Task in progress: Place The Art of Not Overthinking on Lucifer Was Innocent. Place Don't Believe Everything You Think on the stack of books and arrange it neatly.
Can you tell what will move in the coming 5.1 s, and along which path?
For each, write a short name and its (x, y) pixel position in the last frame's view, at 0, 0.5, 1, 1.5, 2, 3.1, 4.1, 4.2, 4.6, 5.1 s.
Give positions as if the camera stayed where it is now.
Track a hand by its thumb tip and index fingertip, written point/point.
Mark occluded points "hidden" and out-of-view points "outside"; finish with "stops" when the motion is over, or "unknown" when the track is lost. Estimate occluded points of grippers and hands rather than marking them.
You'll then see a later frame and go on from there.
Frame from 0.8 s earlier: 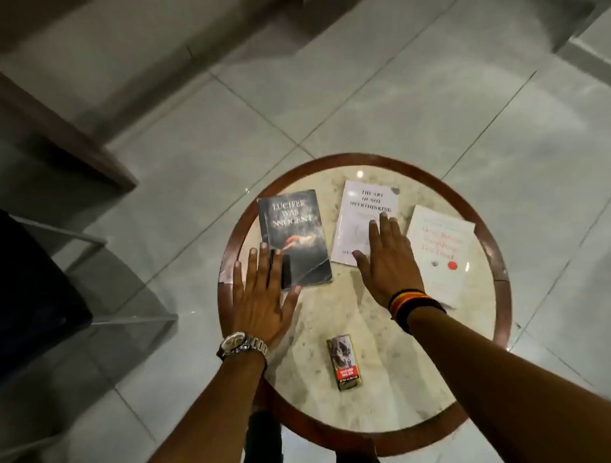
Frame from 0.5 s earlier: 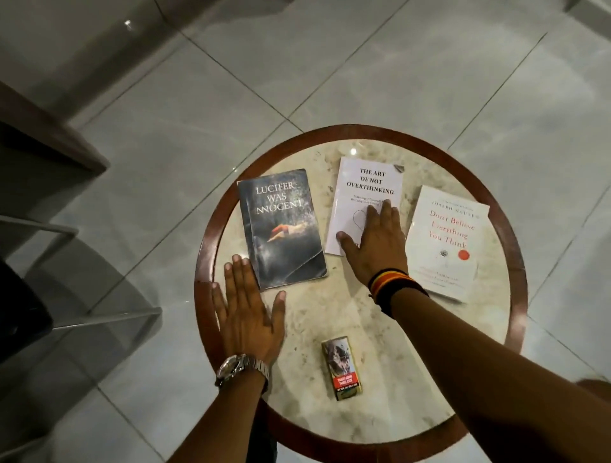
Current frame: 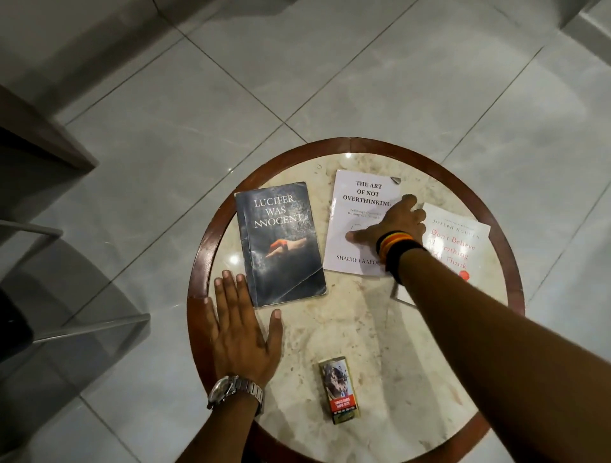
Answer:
pale lilac book The Art of Not Overthinking: (362, 224) (353, 181) (287, 241) (287, 241) (287, 241) hidden hidden hidden hidden hidden
white book Don't Believe Everything You Think: (451, 256) (451, 256) (451, 256) (443, 260) (432, 254) (284, 241) stops
right hand: (348, 234)/(400, 205) (371, 176)/(369, 173) (314, 223)/(324, 224) (425, 273)/(476, 276) (429, 262)/(445, 266) (336, 242)/(338, 233) (250, 282)/(313, 216) (256, 283)/(318, 215) (308, 254)/(327, 241) (325, 266)/(329, 258)

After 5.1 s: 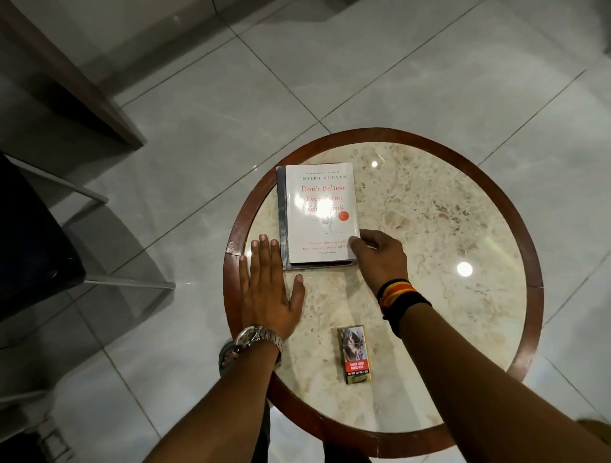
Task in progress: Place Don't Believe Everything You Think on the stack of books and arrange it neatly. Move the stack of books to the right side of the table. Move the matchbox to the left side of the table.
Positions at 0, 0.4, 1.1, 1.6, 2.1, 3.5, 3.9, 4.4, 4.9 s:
black book Lucifer Was Innocent: (283, 216) (283, 216) (289, 194) (342, 160) (343, 154) (452, 173) (424, 219) (430, 222) (430, 222)
white book Don't Believe Everything You Think: (322, 213) (321, 213) (331, 219) (346, 204) (339, 203) (460, 225) (470, 225) stops
small matchbox with red label: (354, 354) (354, 354) (354, 354) (354, 354) (354, 354) (354, 354) (354, 354) (354, 354) (315, 251)
left hand: (298, 275)/(272, 241) (297, 275)/(272, 240) (310, 203)/(304, 215) (324, 197)/(298, 168) (311, 196)/(299, 170) (450, 207)/(440, 215) (416, 207)/(401, 200) (276, 261)/(257, 233) (277, 263)/(257, 233)
right hand: (354, 236)/(357, 232) (359, 218)/(360, 218) (338, 216)/(342, 215) (363, 202)/(379, 177) (367, 206)/(371, 182) (503, 220)/(495, 223) (520, 219)/(526, 213) (357, 351)/(381, 338) (293, 263)/(318, 256)

